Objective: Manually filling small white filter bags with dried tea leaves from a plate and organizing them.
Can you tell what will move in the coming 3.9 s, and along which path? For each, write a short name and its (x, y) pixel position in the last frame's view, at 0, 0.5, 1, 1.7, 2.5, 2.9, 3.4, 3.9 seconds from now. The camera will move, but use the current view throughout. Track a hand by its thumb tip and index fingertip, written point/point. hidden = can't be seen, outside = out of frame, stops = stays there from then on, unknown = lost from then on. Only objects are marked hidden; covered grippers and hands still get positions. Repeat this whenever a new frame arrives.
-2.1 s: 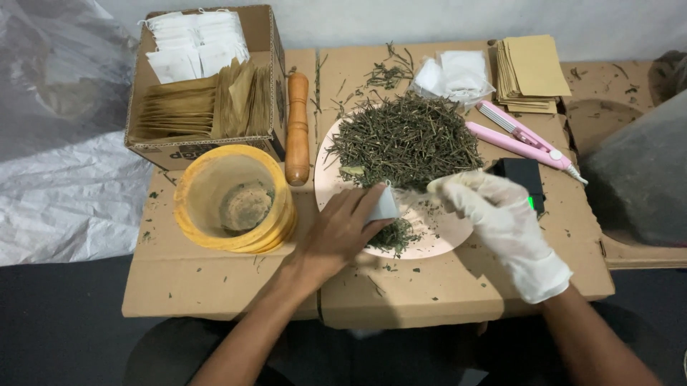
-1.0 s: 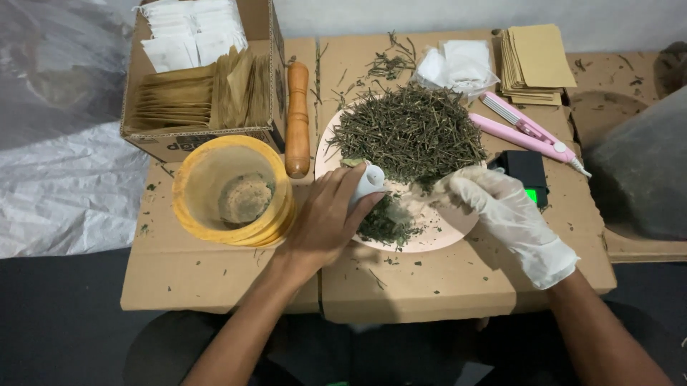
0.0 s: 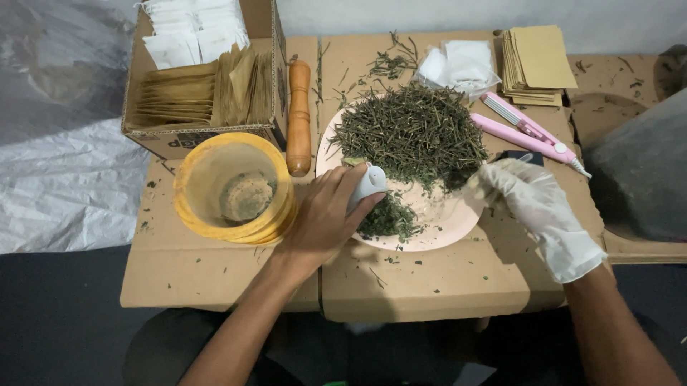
clear plastic spoon: (459, 196) (442, 194) (447, 176) (439, 182) (430, 196) (437, 191) (432, 179) (440, 176)
left hand: (378, 197)/(370, 172) (382, 203)/(368, 172) (382, 205)/(377, 178) (381, 202)/(369, 172) (383, 203)/(373, 175) (384, 203)/(373, 175) (386, 208)/(379, 182) (382, 203)/(371, 177)
right hand: (478, 169)/(474, 183) (456, 175)/(451, 182) (490, 157)/(471, 164) (455, 173)/(451, 178) (445, 173)/(439, 182) (459, 172)/(455, 177) (465, 172)/(452, 171) (458, 171)/(452, 173)

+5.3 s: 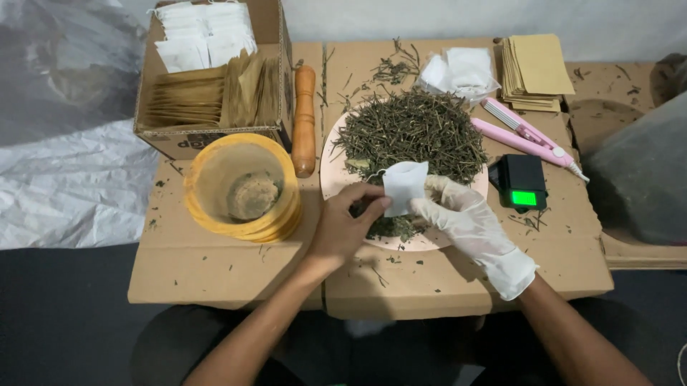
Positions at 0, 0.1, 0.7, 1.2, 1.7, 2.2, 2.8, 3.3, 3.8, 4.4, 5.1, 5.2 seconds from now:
small white filter bag: (404, 188) (408, 194) (415, 197) (414, 193) (405, 189) (405, 192) (414, 198) (417, 198) (411, 199) (400, 217) stops
left hand: (389, 200)/(390, 195) (390, 204)/(392, 199) (393, 208)/(393, 199) (396, 211)/(392, 211) (392, 215)/(389, 212) (396, 213)/(395, 214) (400, 219)/(396, 217) (404, 218)/(398, 208) (406, 213)/(401, 211) (399, 207)/(389, 219) (397, 209)/(395, 214) (397, 210)/(397, 212)
right hand: (406, 205)/(405, 197) (401, 206)/(403, 197) (400, 220)/(404, 201) (388, 219)/(395, 206) (397, 220)/(402, 208) (400, 219)/(403, 205) (390, 216)/(395, 197) (402, 220)/(407, 203) (393, 221)/(395, 205) (396, 216)/(400, 215) (411, 222)/(410, 221) (411, 223)/(410, 223)

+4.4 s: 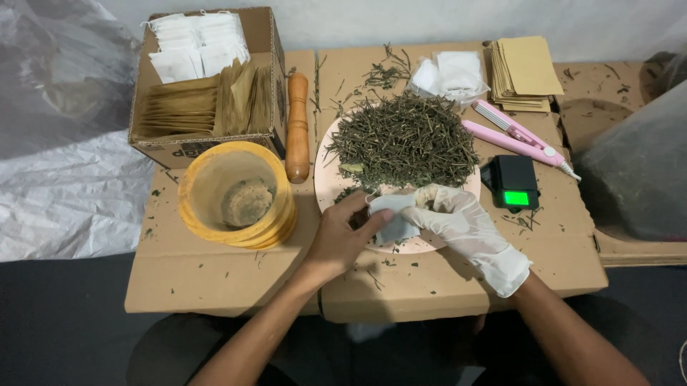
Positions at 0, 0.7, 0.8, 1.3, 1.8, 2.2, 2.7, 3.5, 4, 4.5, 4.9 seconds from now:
small white filter bag: (393, 218) (389, 223) (390, 221) (390, 203) (396, 192) (389, 189) (384, 195) (392, 196) (400, 196) (453, 191) (530, 164)
left hand: (391, 208)/(382, 220) (389, 210)/(387, 215) (389, 211)/(389, 213) (395, 216)/(386, 204) (401, 222)/(384, 201) (395, 214)/(384, 219) (392, 210)/(388, 211) (396, 213)/(389, 211) (390, 216)/(388, 223) (395, 227)/(398, 224) (391, 226)/(391, 211)
right hand: (388, 217)/(393, 216) (404, 223)/(404, 221) (404, 223)/(403, 224) (403, 229)/(405, 228) (405, 217)/(407, 214) (392, 222)/(398, 216) (395, 229)/(404, 224) (404, 218)/(406, 216) (394, 217)/(402, 212) (458, 170)/(465, 166) (544, 153)/(584, 131)

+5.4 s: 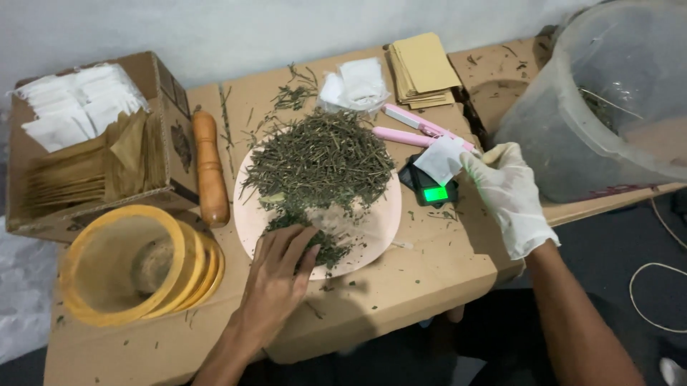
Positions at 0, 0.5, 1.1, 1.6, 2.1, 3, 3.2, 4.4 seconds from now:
small white filter bag: (440, 160) (440, 159) (445, 139) (357, 211) (156, 104) (76, 125) (76, 124) (55, 132)
left hand: (313, 252)/(314, 230) (309, 253)/(310, 231) (318, 252)/(316, 231) (341, 215)/(339, 197) (146, 101)/(136, 110) (39, 125)/(42, 121) (31, 129)/(42, 125) (326, 95)/(331, 86)
right hand: (467, 155)/(488, 163) (463, 148)/(487, 159) (457, 139)/(472, 112) (365, 199)/(369, 179) (183, 92)/(192, 96) (110, 124)/(99, 122) (104, 133)/(97, 123) (383, 91)/(378, 86)

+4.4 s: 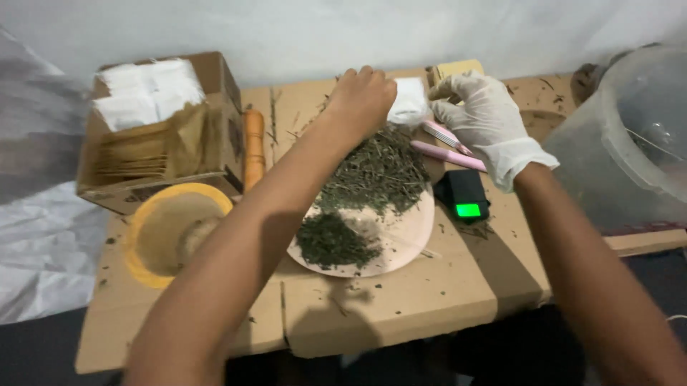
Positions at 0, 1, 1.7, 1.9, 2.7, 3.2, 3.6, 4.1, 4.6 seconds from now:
small white filter bag: hidden hidden hidden hidden (417, 105) (434, 134) (365, 222) (358, 230) (358, 233)
left hand: (374, 105)/(380, 98) (395, 101)/(414, 90) (411, 121)/(436, 83) (410, 114)/(434, 89) (409, 111)/(422, 89) (429, 98)/(444, 82) (375, 224)/(368, 208) (353, 217)/(354, 224) (354, 217)/(357, 221)
right hand: (432, 106)/(427, 102) (411, 130)/(418, 106) (412, 110)/(422, 86) (415, 108)/(426, 83) (417, 105)/(417, 103) (449, 135)/(450, 131) (379, 217)/(379, 208) (375, 219)/(370, 220) (363, 262)/(351, 236)

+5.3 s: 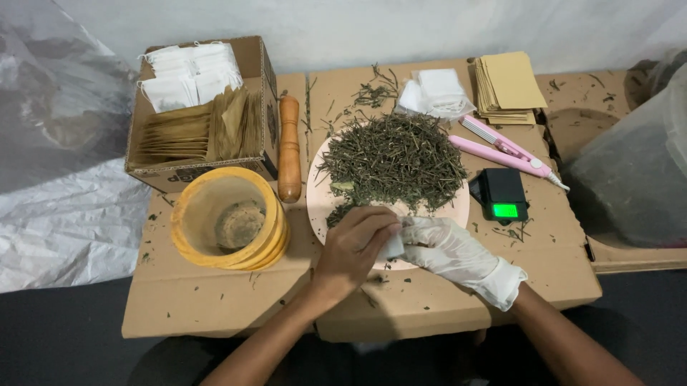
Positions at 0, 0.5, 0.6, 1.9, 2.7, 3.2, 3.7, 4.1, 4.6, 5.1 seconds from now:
clear plastic spoon: hidden hidden hidden hidden (414, 229) (418, 210) (423, 182) (409, 202) (394, 211) (400, 213)
small white filter bag: (392, 242) (396, 229) (398, 234) (395, 245) (359, 207) (347, 204) stops
left hand: (395, 228)/(399, 227) (391, 222)/(397, 221) (393, 225)/(398, 223) (411, 260)/(405, 235) (368, 219)/(357, 204) (362, 215)/(347, 195) (360, 211)/(343, 194) (360, 210)/(346, 196) stops
right hand: (395, 254)/(386, 243) (392, 253)/(385, 238) (391, 259)/(382, 241) (398, 260)/(385, 241) (414, 238)/(415, 223) (419, 221)/(416, 198) (423, 234)/(422, 175) (413, 219)/(407, 204) (401, 234)/(398, 218) (414, 235)/(408, 219)

